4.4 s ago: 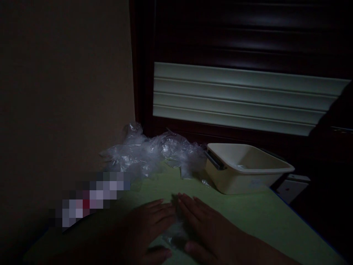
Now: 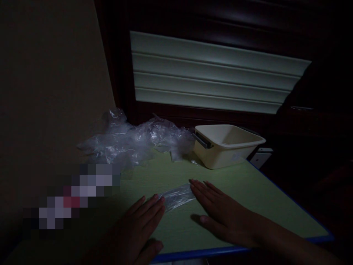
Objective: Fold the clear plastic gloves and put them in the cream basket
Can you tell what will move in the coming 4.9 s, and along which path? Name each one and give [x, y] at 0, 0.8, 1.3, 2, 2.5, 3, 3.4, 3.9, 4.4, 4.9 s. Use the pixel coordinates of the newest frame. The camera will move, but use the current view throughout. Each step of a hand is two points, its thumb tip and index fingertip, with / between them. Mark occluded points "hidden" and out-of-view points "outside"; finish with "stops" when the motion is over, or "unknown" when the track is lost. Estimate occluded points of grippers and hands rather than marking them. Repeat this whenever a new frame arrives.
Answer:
clear plastic glove: [176, 197] [166, 195] [172, 198] [176, 195] [176, 192] stops
left hand: [156, 238]/[170, 208] [149, 234]/[161, 206] [155, 237]/[169, 217] [173, 201]/[173, 212] [173, 202]/[175, 213] [170, 198]/[169, 204] [167, 199]/[167, 200] [171, 201]/[174, 204] [172, 196]/[178, 196] [164, 204]/[175, 191]
right hand: [197, 222]/[188, 188] [175, 227]/[168, 208] [184, 210]/[174, 206] [190, 204]/[180, 209] [187, 204]/[178, 205] [185, 201]/[184, 205] [184, 199]/[186, 190] [184, 198]/[186, 200] [185, 198]/[180, 200] [190, 204]/[176, 198]

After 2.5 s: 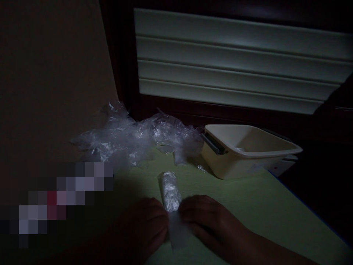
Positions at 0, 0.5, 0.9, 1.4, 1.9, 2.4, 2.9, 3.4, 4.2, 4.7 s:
clear plastic glove: [174, 208] [176, 200] [172, 203] [173, 204] [174, 202] [174, 203] [174, 200] [178, 209] [171, 221] [170, 217]
left hand: [168, 222]/[170, 235] [165, 214]/[163, 221] [163, 214]/[163, 216] [167, 216]/[171, 220] [168, 213]/[177, 211] [159, 219]/[173, 205] [159, 213]/[170, 209] [163, 215]/[165, 218] [160, 209]/[166, 206] [166, 228]/[165, 238]
right hand: [186, 226]/[174, 225] [185, 221]/[183, 226] [184, 217]/[187, 206] [184, 215]/[186, 219] [185, 215]/[179, 216] [190, 226]/[173, 216] [183, 231]/[174, 212] [186, 215]/[183, 225] [185, 228]/[171, 229] [184, 229]/[171, 227]

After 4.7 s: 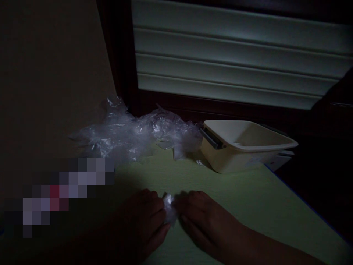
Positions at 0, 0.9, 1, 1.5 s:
clear plastic glove: [170, 208] [166, 183] [167, 180] [178, 166]
left hand: [166, 218]/[165, 227] [160, 190]/[158, 186] unknown
right hand: [183, 219]/[170, 217] [169, 178]/[174, 178] [168, 175]/[171, 170] [179, 163]/[185, 162]

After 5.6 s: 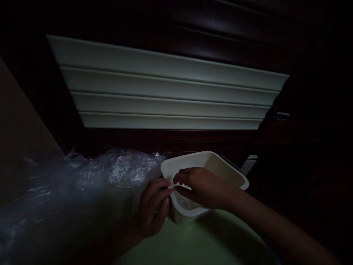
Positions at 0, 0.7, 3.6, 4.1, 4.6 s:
clear plastic glove: [173, 185] [192, 196] hidden hidden hidden
clear plastic glove: hidden [106, 179] outside outside outside
right hand: [177, 187]/[176, 186] [113, 187]/[116, 167] [133, 261]/[144, 244] outside/[151, 243] outside

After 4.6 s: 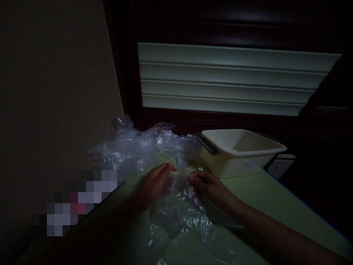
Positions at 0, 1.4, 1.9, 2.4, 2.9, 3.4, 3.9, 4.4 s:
clear plastic glove: [181, 210] [178, 202] [191, 201] [187, 206] stops
right hand: [187, 177]/[191, 183] [194, 164]/[194, 161] [202, 157]/[206, 166] [194, 172]/[193, 165] [194, 176]/[188, 177] [211, 222]/[199, 197] [211, 200]/[200, 193] [209, 220]/[192, 207]

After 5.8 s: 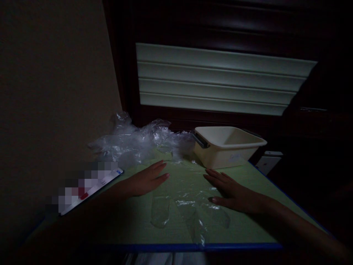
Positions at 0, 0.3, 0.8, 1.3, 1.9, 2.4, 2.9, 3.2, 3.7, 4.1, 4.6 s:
clear plastic glove: [186, 197] [186, 196] [187, 188] [186, 187] [184, 190] [184, 192] [186, 194] [186, 195] [186, 198] [186, 194] [189, 192]
left hand: [166, 177]/[165, 165] [154, 188]/[161, 180] [157, 189]/[160, 188] [157, 189]/[161, 190] [154, 196]/[156, 197] [157, 192]/[155, 194] [162, 196]/[160, 203] [164, 200]/[160, 206] [163, 200]/[160, 205] [164, 198]/[168, 201] [169, 198]/[170, 205]
right hand: [211, 202]/[204, 176] [214, 196]/[206, 171] [165, 233]/[170, 228] [170, 217]/[168, 225] [172, 184]/[175, 191] [179, 189]/[170, 185] [174, 201]/[168, 201] [177, 202]/[161, 195] [184, 195]/[175, 194] [197, 216]/[182, 218] [188, 246]/[184, 249]

